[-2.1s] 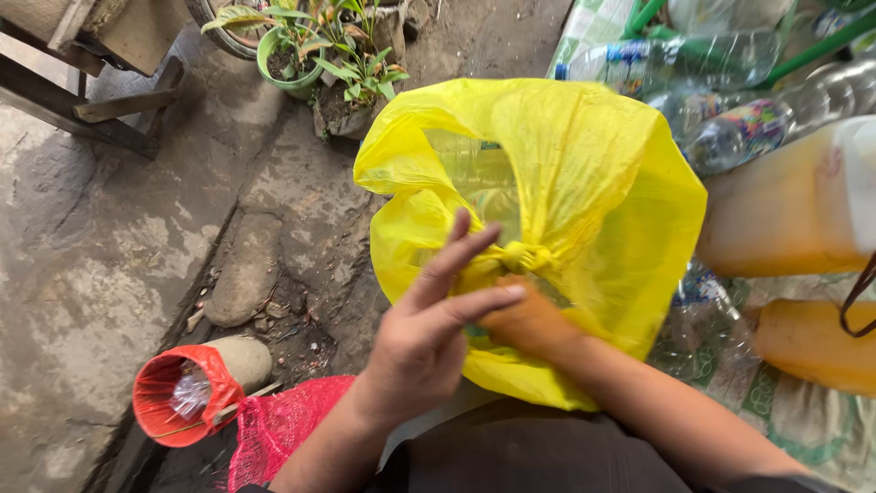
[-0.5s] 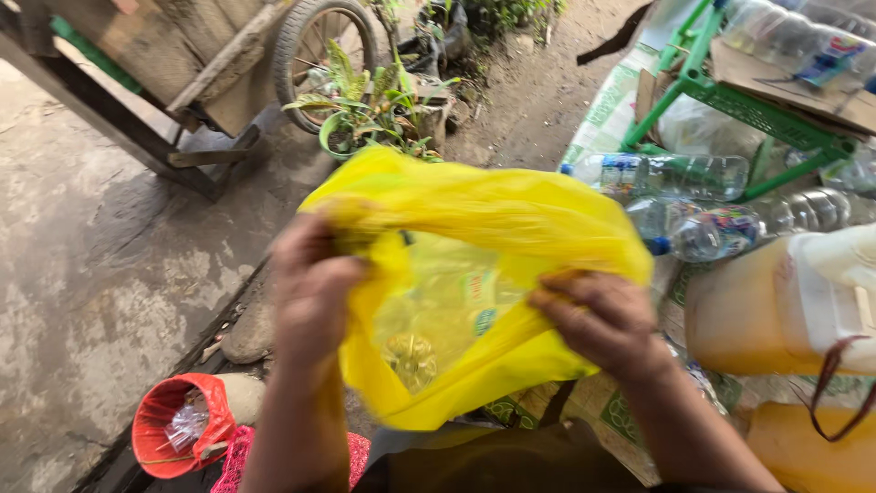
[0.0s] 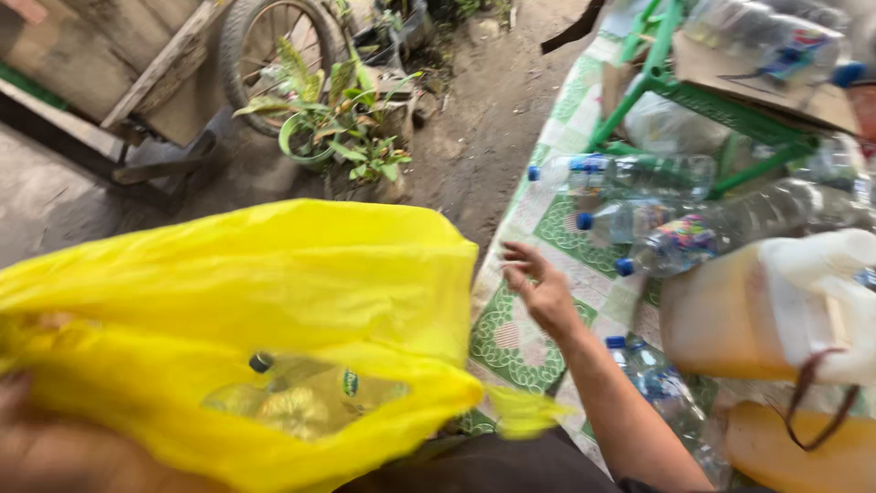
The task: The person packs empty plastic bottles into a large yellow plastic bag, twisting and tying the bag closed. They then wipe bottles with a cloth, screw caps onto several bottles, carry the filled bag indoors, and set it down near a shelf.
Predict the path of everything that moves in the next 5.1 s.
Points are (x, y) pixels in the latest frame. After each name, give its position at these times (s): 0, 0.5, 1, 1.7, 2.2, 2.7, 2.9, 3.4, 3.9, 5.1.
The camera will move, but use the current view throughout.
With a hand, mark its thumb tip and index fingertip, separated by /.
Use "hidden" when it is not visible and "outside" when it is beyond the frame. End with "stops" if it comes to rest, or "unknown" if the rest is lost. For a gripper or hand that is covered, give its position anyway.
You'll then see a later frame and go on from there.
large yellow plastic bag of bottles: (260, 342) (245, 304) (244, 226) (295, 208) (270, 200) (278, 205) (284, 203) (284, 207) (286, 193) (401, 132)
large clear bottle with red and white label: (394, 220) (394, 220) (394, 220) (394, 220) (394, 220) (404, 246) (402, 247) (368, 217) (321, 125) (855, 250)
left hand: (80, 372)/(60, 326) (194, 241)/(202, 220) (251, 232)/(246, 229) (261, 228)/(259, 225) (278, 233)/(269, 228) (294, 230)/(286, 227) (316, 224)/(308, 221) (324, 210)/(320, 212) (315, 194)/(319, 192) (440, 82)/(446, 84)
right hand: (508, 275)/(506, 243) (328, 290)/(328, 266) (336, 225)/(330, 223) (410, 199)/(404, 201) (382, 233)/(391, 220) (397, 261)/(401, 240) (386, 259)/(389, 236) (370, 224)/(374, 214) (327, 181)/(333, 165) (637, 220)/(694, 215)

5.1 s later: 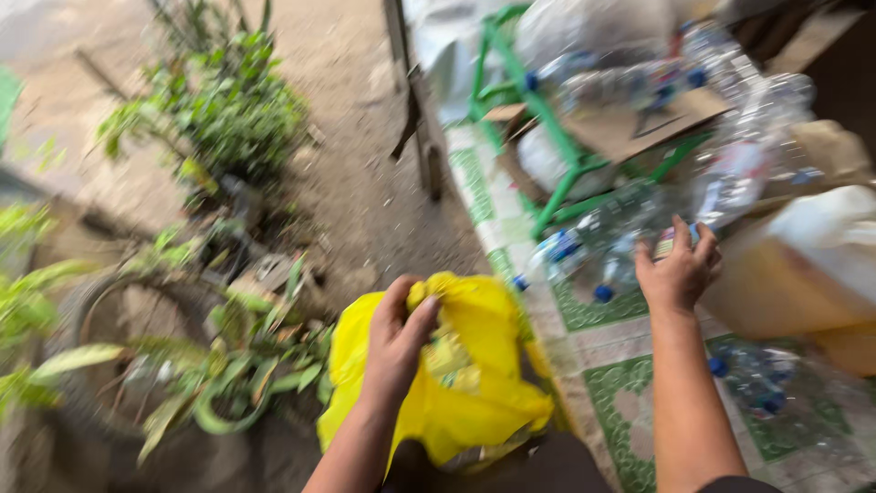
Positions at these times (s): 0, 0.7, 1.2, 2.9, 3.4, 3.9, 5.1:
large yellow plastic bag of bottles: (438, 377) (381, 404) (403, 414) hidden outside outside hidden
left hand: (432, 304)/(430, 297) (426, 410)/(405, 310) (481, 407)/(497, 369) outside outside outside unknown
right hand: (624, 251)/(662, 220) (441, 330)/(442, 307) (448, 460)/(506, 376) unknown

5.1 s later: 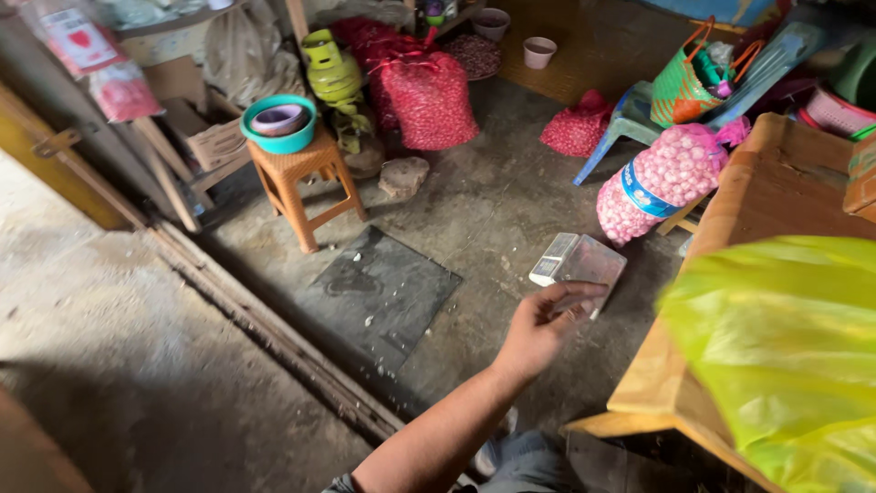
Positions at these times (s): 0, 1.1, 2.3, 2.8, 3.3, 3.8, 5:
left hand: (585, 308)/(597, 292) (512, 49)/(518, 49) outside outside outside outside outside

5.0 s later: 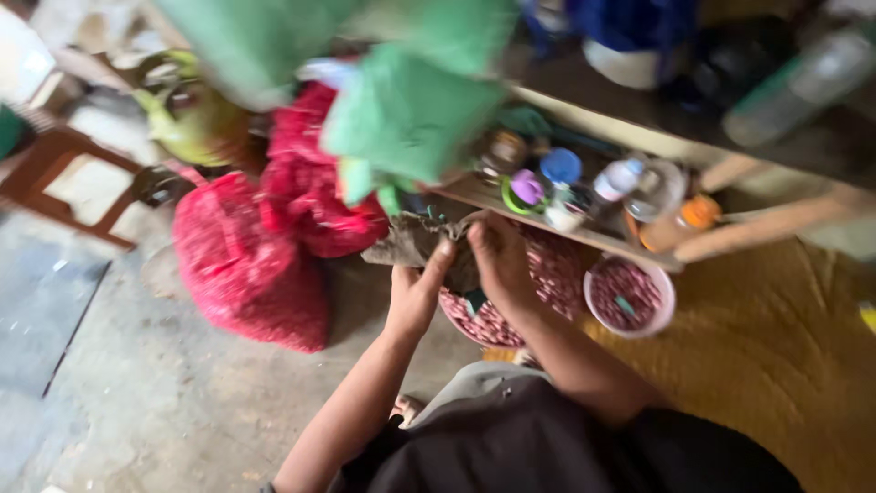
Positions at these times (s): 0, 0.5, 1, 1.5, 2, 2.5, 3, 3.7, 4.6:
gray-brown cloth: (424, 246) (67, 365) outside outside outside outside outside outside outside
dark green cloth: (472, 297) (212, 351) outside outside outside outside outside outside outside
left hand: (436, 240)/(436, 223) (139, 298)/(160, 289) outside outside outside outside outside outside outside
right hand: (463, 233)/(460, 222) (172, 293)/(179, 281) outside outside outside outside outside outside outside

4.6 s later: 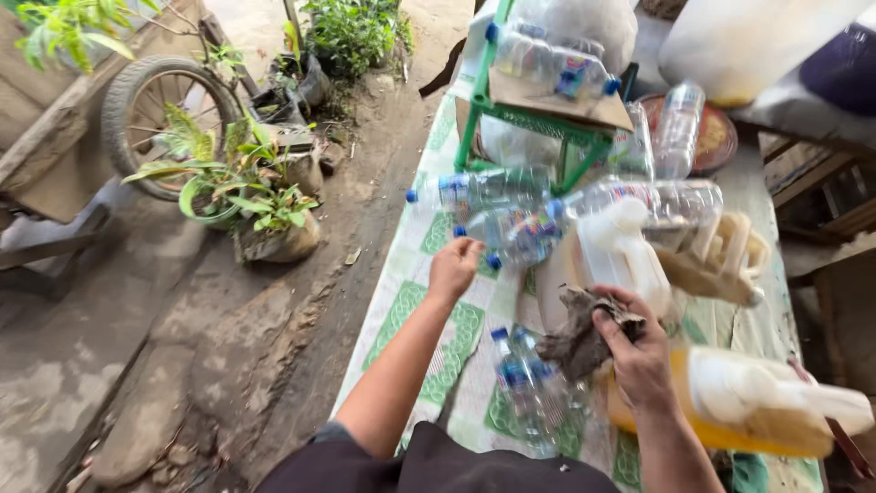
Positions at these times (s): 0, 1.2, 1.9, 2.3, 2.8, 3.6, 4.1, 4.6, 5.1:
large clear bottle with red and white label: (641, 204) (475, 217) (457, 306) (439, 315) (413, 314) (415, 302) (406, 309) (415, 288) (460, 258)
gray-brown cloth: (586, 333) (519, 249) (487, 322) (471, 339) (455, 360) (496, 296) (458, 309) (459, 288) (582, 246)
left hand: (481, 247)/(481, 246) (453, 207)/(446, 192) (464, 281)/(455, 268) (466, 270)/(460, 261) (453, 273)/(443, 251) (435, 251)/(431, 236) (430, 261)/(417, 253) (395, 227)/(393, 230) (345, 218)/(349, 229)
right hand: (597, 319)/(600, 293) (548, 299)/(541, 234) (481, 311)/(474, 296) (472, 323)/(462, 321) (458, 324)/(448, 326) (548, 268)/(501, 259) (464, 292)/(447, 277) (458, 286)/(451, 272) (583, 237)/(577, 241)

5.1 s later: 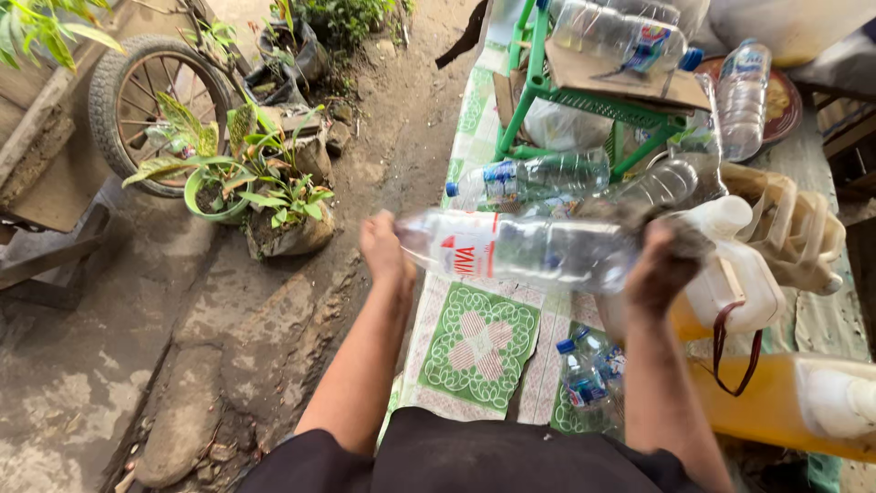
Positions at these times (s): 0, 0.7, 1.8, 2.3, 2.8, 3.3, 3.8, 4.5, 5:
large clear bottle with red and white label: (520, 249) (554, 145) (540, 163) (828, 218) (808, 154) (685, 117) (711, 107) (764, 120) (739, 199)
gray-brown cloth: (657, 230) (517, 257) (517, 292) (633, 309) (811, 358) (807, 271) (778, 312) (788, 302) (867, 300)
stained beige empty jerrycans: (780, 226) (780, 226) (780, 226) (772, 223) (765, 221) (759, 219) (753, 257) (845, 268) (845, 268)
clear unlabeled bottle with blue cap: (701, 140) (701, 140) (701, 140) (701, 140) (701, 140) (701, 140) (705, 221) (741, 260) (782, 302)
left hand: (384, 210)/(389, 221) (487, 259)/(502, 271) (471, 249)/(488, 263) (541, 265)/(545, 285) (691, 274)/(673, 230) (728, 195)/(671, 143) (747, 199)/(691, 143) (803, 219)/(724, 141) (563, 190)/(553, 175)
right hand: (659, 221)/(650, 225) (499, 274)/(505, 238) (514, 279)/(517, 267) (654, 332)/(668, 329) (792, 297)/(830, 292) (788, 257)/(756, 220) (777, 296)/(777, 294) (796, 261)/(769, 246) (827, 255)/(832, 241)

